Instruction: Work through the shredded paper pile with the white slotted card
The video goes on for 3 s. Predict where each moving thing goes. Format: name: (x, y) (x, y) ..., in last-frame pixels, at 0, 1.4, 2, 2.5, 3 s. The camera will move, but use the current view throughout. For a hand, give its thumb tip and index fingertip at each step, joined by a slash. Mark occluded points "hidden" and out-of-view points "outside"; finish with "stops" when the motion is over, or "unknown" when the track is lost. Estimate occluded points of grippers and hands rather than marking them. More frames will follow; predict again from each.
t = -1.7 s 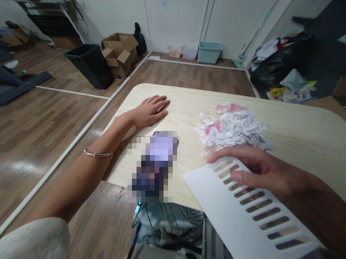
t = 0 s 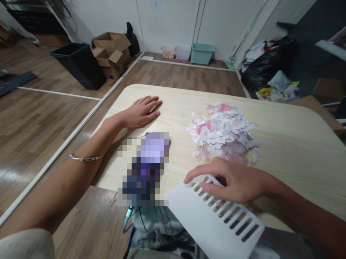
white slotted plastic card: (215, 219) (252, 195) (265, 181) (260, 184) (274, 188)
right hand: (197, 190)/(180, 185) (230, 169)/(207, 163) (238, 152)/(229, 148) (231, 157)/(221, 155) (237, 152)/(231, 149)

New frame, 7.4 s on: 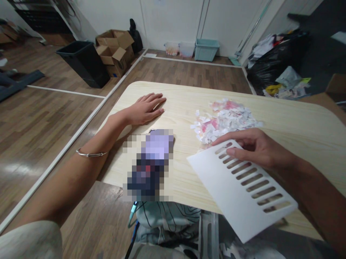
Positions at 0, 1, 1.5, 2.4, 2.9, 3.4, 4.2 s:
white slotted plastic card: (242, 187) (225, 199) (217, 207) (212, 213) (214, 219) (211, 223) (227, 209)
right hand: (216, 152)/(208, 148) (204, 162)/(195, 156) (199, 162)/(188, 162) (196, 172)/(185, 165) (196, 172)/(183, 170) (193, 184)/(182, 178) (206, 167)/(200, 168)

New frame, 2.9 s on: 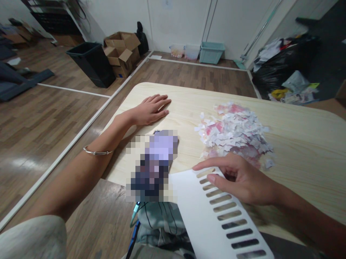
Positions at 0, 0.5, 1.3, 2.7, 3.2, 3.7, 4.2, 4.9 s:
white slotted plastic card: (217, 224) (215, 228) (233, 214) (217, 226) (218, 226) (215, 226) stops
right hand: (200, 175)/(186, 172) (197, 187)/(185, 181) (212, 171)/(205, 172) (212, 191)/(218, 197) (216, 190)/(222, 196) (214, 191)/(223, 197) stops

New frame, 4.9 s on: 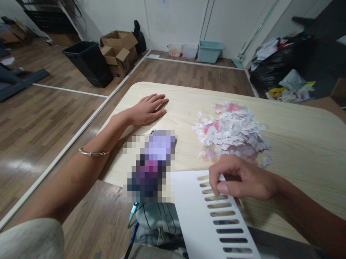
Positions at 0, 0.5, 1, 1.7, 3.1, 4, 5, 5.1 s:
white slotted plastic card: (211, 225) (211, 225) (213, 223) (204, 205) (284, 125) (251, 141) (251, 146) (251, 146)
right hand: (210, 192)/(220, 196) (211, 191)/(220, 198) (211, 190)/(218, 196) (217, 182)/(219, 184) (316, 106)/(323, 83) (267, 117)/(268, 101) (263, 118)/(262, 105) (263, 118)/(262, 105)

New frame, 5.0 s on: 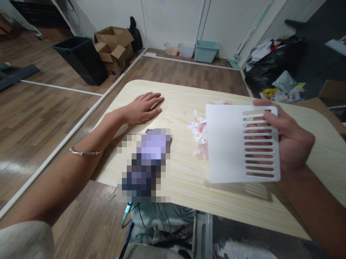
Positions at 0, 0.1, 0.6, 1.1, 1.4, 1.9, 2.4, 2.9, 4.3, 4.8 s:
white slotted plastic card: (243, 144) (243, 144) (244, 144) (245, 142) (243, 142) (242, 148) (254, 167) (266, 191) hidden (286, 211)
right hand: (254, 116)/(254, 104) (255, 117)/(254, 104) (257, 118)/(255, 105) (259, 117)/(257, 103) (254, 119)/(254, 104) (250, 125)/(251, 110) (246, 138)/(248, 127) (248, 159)/(243, 158) unknown

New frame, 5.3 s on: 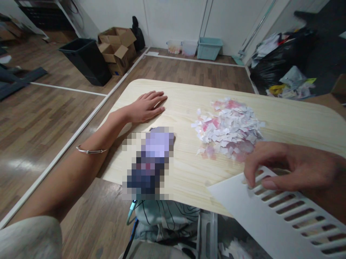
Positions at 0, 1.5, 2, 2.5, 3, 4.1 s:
white slotted plastic card: (281, 223) (250, 225) (232, 223) (241, 227) (236, 235) (229, 214)
right hand: (251, 185)/(249, 184) (250, 192)/(238, 201) (233, 193)/(224, 200) (244, 200)/(246, 211) (243, 214)/(239, 220) (232, 183)/(197, 160)

